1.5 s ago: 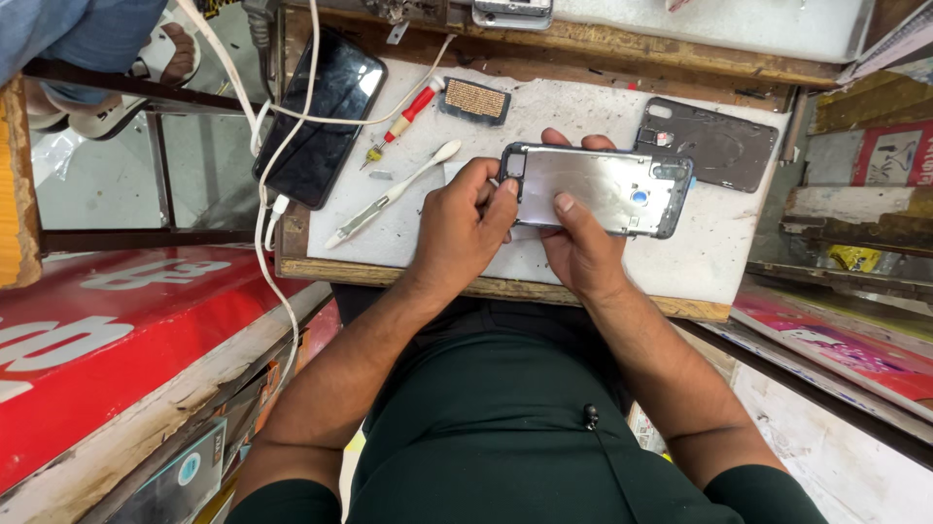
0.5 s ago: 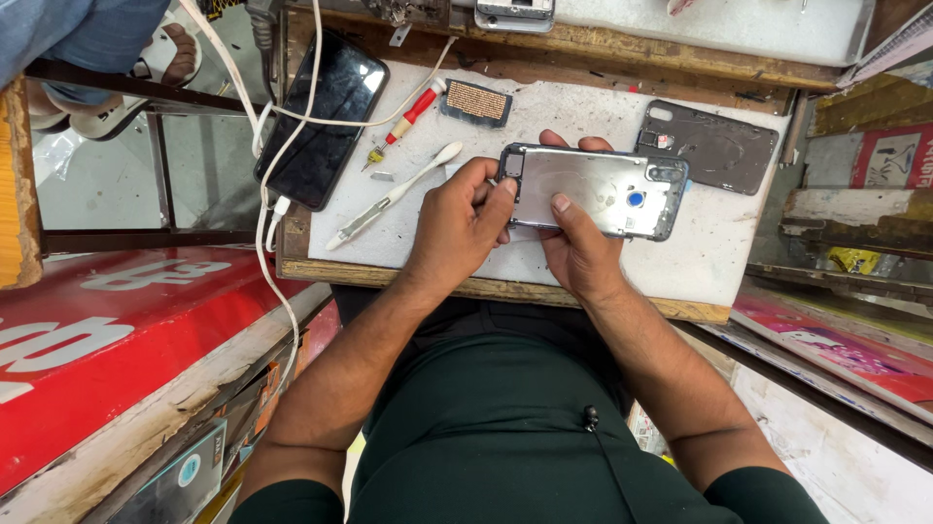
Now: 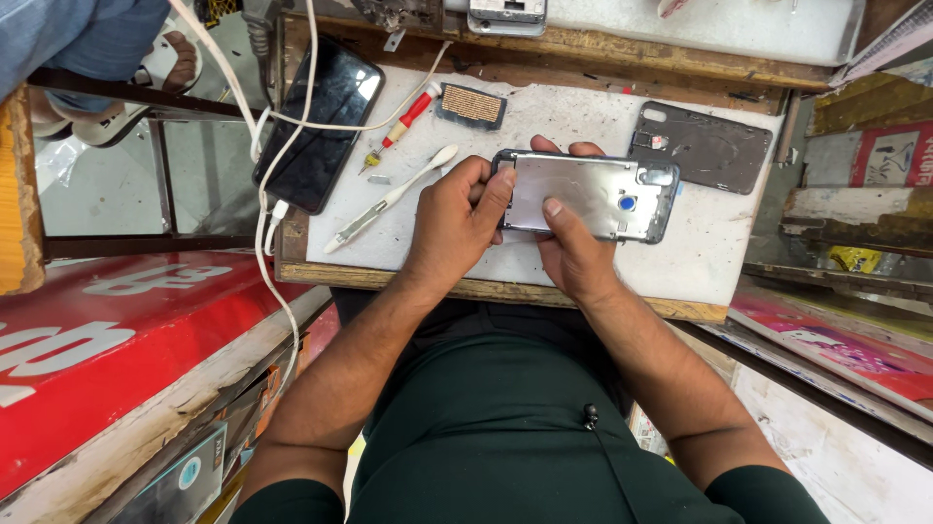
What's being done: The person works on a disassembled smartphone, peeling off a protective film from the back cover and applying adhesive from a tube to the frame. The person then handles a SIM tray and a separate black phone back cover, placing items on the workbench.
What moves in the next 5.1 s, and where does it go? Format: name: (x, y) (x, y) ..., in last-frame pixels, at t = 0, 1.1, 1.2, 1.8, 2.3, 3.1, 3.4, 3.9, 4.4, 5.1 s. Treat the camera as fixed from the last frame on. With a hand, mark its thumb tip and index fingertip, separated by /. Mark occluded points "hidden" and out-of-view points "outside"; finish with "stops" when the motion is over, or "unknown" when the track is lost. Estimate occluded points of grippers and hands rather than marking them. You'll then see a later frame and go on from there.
smartphone with back cover removed: (585, 195) (604, 180) (604, 183) (612, 189) stops
left hand: (514, 179)/(501, 199) (503, 219)/(516, 167) (504, 208)/(515, 173) (516, 182)/(524, 177) (515, 186)/(526, 172) (513, 191)/(522, 178) (514, 203)/(523, 176) (517, 207)/(522, 179) (508, 199)/(518, 187) (511, 190)/(521, 185)
right hand: (550, 208)/(574, 148) (579, 186)/(602, 133) (577, 189)/(603, 134) (578, 194)/(616, 138) (582, 191)/(617, 136) (579, 194)/(613, 136) (582, 191)/(618, 136) (582, 192)/(614, 138) (575, 195)/(609, 138) (574, 197)/(606, 140)

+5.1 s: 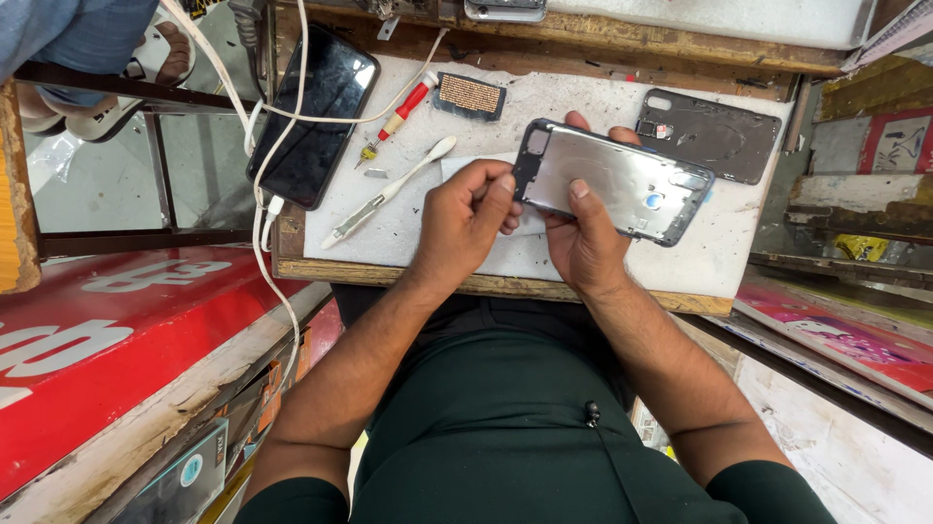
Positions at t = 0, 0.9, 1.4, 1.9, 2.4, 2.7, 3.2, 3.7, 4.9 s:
smartphone with back cover removed: (612, 182) (607, 192) (579, 191) (508, 147) (502, 162) (502, 163) stops
left hand: (512, 182)/(522, 177) (502, 191)/(497, 191) (443, 168)/(420, 127) (480, 190)/(486, 154) (498, 202)/(489, 158) (497, 205)/(489, 158) (506, 207)/(496, 163) stops
right hand: (576, 189)/(609, 130) (564, 198)/(607, 144) (553, 210)/(561, 136) (553, 208)/(524, 150) (544, 228)/(541, 171) (538, 233)/(532, 172) (545, 199)/(532, 181) (543, 205)/(534, 193) (542, 194)/(530, 192)

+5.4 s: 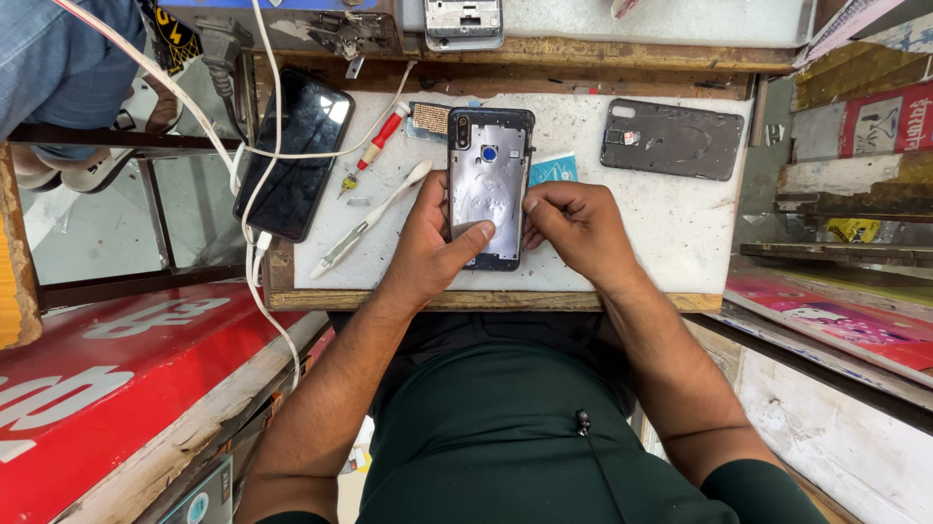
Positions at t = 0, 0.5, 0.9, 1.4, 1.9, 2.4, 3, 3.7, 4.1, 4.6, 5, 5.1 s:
smartphone with back cover removed: (487, 188) (486, 188) (488, 186) (493, 188) (493, 190) (494, 190) (495, 190) (490, 188) (493, 191) (505, 197) (495, 193) (489, 193)
left hand: (488, 226)/(478, 185) (485, 227)/(476, 185) (486, 226)/(478, 181) (489, 228)/(480, 186) (492, 228)/(482, 190) (492, 231)/(483, 190) (494, 229)/(482, 189) (486, 227)/(478, 182) (489, 231)/(480, 188) (500, 240)/(489, 201) (493, 234)/(482, 192) (486, 233)/(476, 188)
right hand: (528, 201)/(517, 208) (527, 209)/(519, 213) (530, 215)/(517, 187) (536, 223)/(522, 189) (535, 189)/(521, 191) (538, 186)/(522, 194) (539, 186)/(524, 195) (523, 215)/(515, 196) (542, 197)/(540, 184) (549, 202)/(550, 198) (594, 177)/(589, 181) (631, 146)/(622, 170)

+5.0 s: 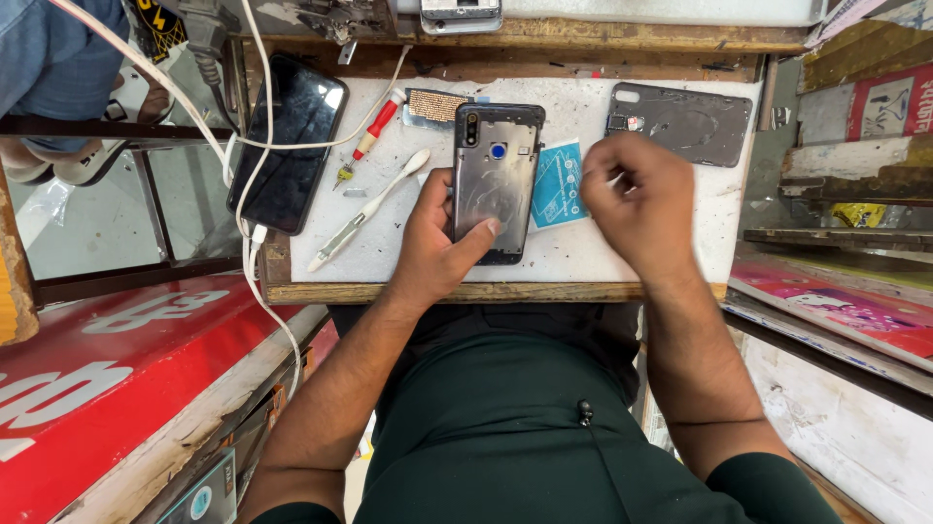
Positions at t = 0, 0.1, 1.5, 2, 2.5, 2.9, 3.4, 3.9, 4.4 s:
smartphone with back cover removed: (496, 182) (490, 182) (499, 190) (489, 184) (517, 198) (495, 186) (444, 168) (470, 173) (501, 203)
left hand: (493, 224)/(482, 181) (487, 224)/(476, 177) (491, 232)/(486, 186) (485, 226)/(477, 181) (505, 241)/(490, 205) (492, 230)/(470, 195) (457, 213)/(433, 164) (478, 219)/(457, 175) (477, 214)/(488, 180)
right hand: (597, 164)/(592, 169) (635, 132)/(626, 158) (615, 137)/(611, 147) (598, 177)/(596, 155) (546, 218)/(549, 206) (556, 218)/(555, 217) (588, 258)/(576, 240) (528, 243)/(522, 205) (628, 187)/(614, 204)

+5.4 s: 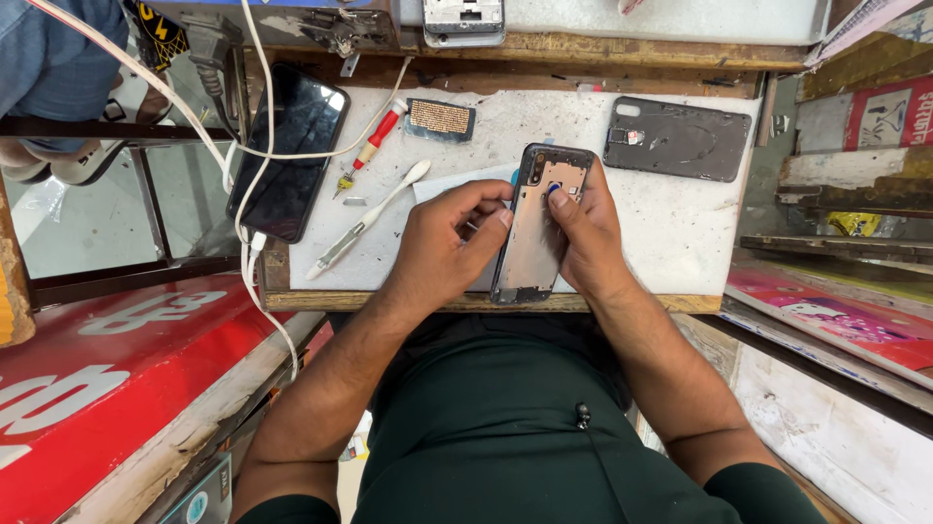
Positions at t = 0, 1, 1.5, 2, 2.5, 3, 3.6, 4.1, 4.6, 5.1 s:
smartphone with back cover removed: (541, 224) (528, 226) (525, 227) (526, 227) (519, 230) (514, 234) (514, 230) (513, 231) (524, 229) (516, 230)
left hand: (507, 216)/(512, 192) (498, 168)/(508, 150) (495, 163)/(510, 155) (494, 177)/(507, 157) (465, 153)/(473, 140) (470, 169)/(469, 167) (461, 175)/(454, 172) (362, 169)/(368, 191) (480, 175)/(486, 163) (471, 174)/(481, 165)
right hand: (558, 192)/(554, 154) (530, 196)/(536, 164) (528, 199)/(534, 169) (528, 199)/(532, 168) (522, 204)/(529, 167) (512, 209)/(522, 171) (509, 201)/(517, 165) (508, 203)/(513, 162) (518, 198)/(521, 166) (514, 203)/(522, 173)

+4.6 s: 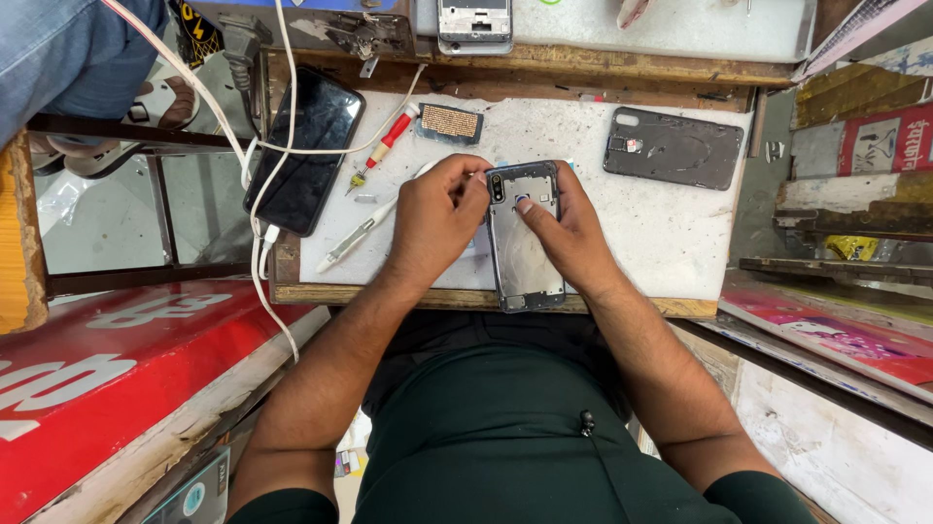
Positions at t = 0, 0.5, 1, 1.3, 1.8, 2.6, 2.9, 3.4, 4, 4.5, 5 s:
smartphone with back cover removed: (526, 236) (518, 236) (522, 235) (523, 235) (533, 234) (535, 233) (538, 232) (538, 233) (549, 228) stops
left hand: (485, 181)/(490, 170) (476, 181)/(485, 173) (483, 181)/(494, 167) (487, 186)/(498, 167) (503, 194)/(515, 163) (507, 158)/(503, 179) (511, 204)/(516, 165) (505, 162)/(497, 175) (511, 256)/(516, 207) (517, 235)/(522, 209) (502, 247)/(511, 212)
right hand: (521, 205)/(524, 175) (517, 209)/(525, 181) (523, 207)/(531, 180) (524, 207)/(532, 181) (536, 201)/(540, 177) (537, 201)/(544, 173) (541, 198)/(546, 173) (542, 198)/(544, 168) (556, 187)/(552, 162) (560, 191)/(559, 160) (562, 190)/(560, 159)

